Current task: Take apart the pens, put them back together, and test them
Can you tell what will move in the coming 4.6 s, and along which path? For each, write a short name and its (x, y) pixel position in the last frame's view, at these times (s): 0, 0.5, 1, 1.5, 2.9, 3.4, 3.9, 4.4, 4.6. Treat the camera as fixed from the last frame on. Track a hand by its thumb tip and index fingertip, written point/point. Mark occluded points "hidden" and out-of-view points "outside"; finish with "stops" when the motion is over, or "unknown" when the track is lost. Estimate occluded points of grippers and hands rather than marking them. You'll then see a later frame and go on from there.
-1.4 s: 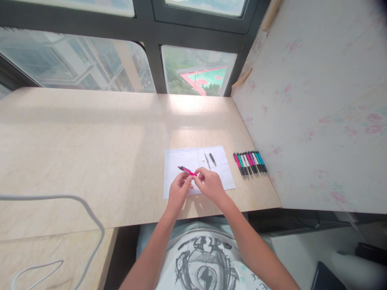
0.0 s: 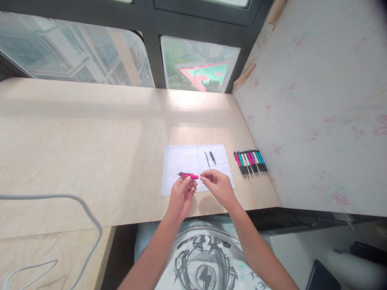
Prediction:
small metal spring: (200, 176) (202, 175) (203, 177) (200, 177) hidden hidden hidden (209, 171) (209, 169)
right hand: (203, 179)/(201, 178) (205, 181)/(198, 175) (205, 181)/(203, 179) (204, 178)/(203, 178) (205, 181)/(200, 180) (206, 182)/(200, 180) (204, 181)/(204, 182) (210, 175)/(209, 175) (213, 169)/(212, 165)

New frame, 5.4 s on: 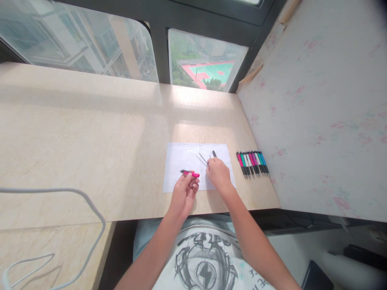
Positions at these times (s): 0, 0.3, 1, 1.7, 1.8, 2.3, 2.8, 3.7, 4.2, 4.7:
thin ink refill: (204, 160) (200, 168) (211, 176) (211, 177) (209, 176) (207, 175) (202, 173) (199, 170) (204, 173) (206, 173)
small metal spring: (211, 160) (211, 157) (211, 157) (211, 157) (211, 157) (211, 157) (211, 157) (211, 170) (211, 173) (208, 175)
right hand: (211, 167)/(208, 166) (210, 174)/(206, 174) (222, 179)/(217, 180) (214, 177)/(217, 187) (213, 176)/(215, 185) (209, 175)/(212, 185) (213, 164)/(211, 160) (213, 171)/(213, 169) (213, 175)/(212, 173) (210, 175)/(209, 175)

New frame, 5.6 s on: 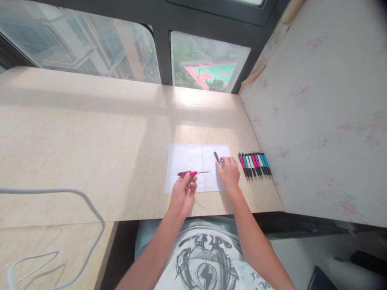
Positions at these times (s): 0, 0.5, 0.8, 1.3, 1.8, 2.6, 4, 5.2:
black pen grip section: (217, 158) (217, 159) (219, 167) (218, 171) (220, 172) (218, 173) (210, 176) (211, 177)
right hand: (219, 163)/(220, 160) (221, 164)/(220, 162) (226, 170)/(224, 166) (226, 174)/(225, 171) (228, 175)/(227, 172) (226, 175)/(225, 173) (217, 179)/(216, 176) (221, 180)/(217, 178)

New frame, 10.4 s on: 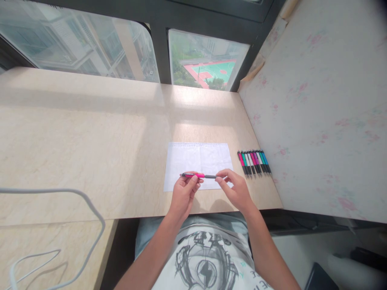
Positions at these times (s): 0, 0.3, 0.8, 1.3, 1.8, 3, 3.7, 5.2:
pink pen barrel: (193, 175) (192, 174) (193, 176) (193, 175) (192, 175) (244, 171) (245, 170) (249, 160)
black pen grip section: (211, 176) (211, 177) (211, 178) (210, 179) (207, 184) (227, 184) (228, 183) (230, 161)
right hand: (218, 178)/(216, 179) (219, 176)/(216, 180) (218, 177)/(217, 186) (216, 178)/(218, 191) (211, 180)/(214, 197) (248, 164)/(243, 175) (254, 164)/(246, 174) (231, 152)/(227, 155)

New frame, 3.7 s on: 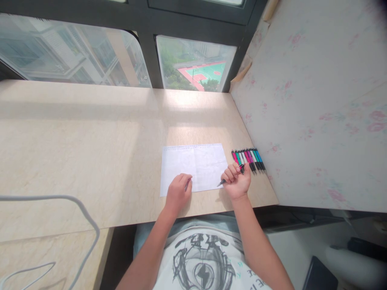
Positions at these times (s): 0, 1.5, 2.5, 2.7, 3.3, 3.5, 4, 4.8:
pink pen barrel: (239, 169) (241, 159) (224, 145) (223, 145) (224, 144) (224, 144) (228, 143) (235, 148)
black pen grip section: (223, 183) (224, 161) (214, 146) (213, 146) (214, 146) (214, 146) (216, 145) (230, 167)
left hand: (190, 181)/(193, 180) (191, 180)/(194, 179) (192, 177)/(194, 173) stops
right hand: (247, 163)/(240, 173) (224, 153)/(221, 155) (212, 142)/(214, 149) (212, 142)/(214, 149) (213, 142)/(215, 149) (213, 142)/(215, 149) (216, 141)/(218, 148) (229, 148)/(233, 141)

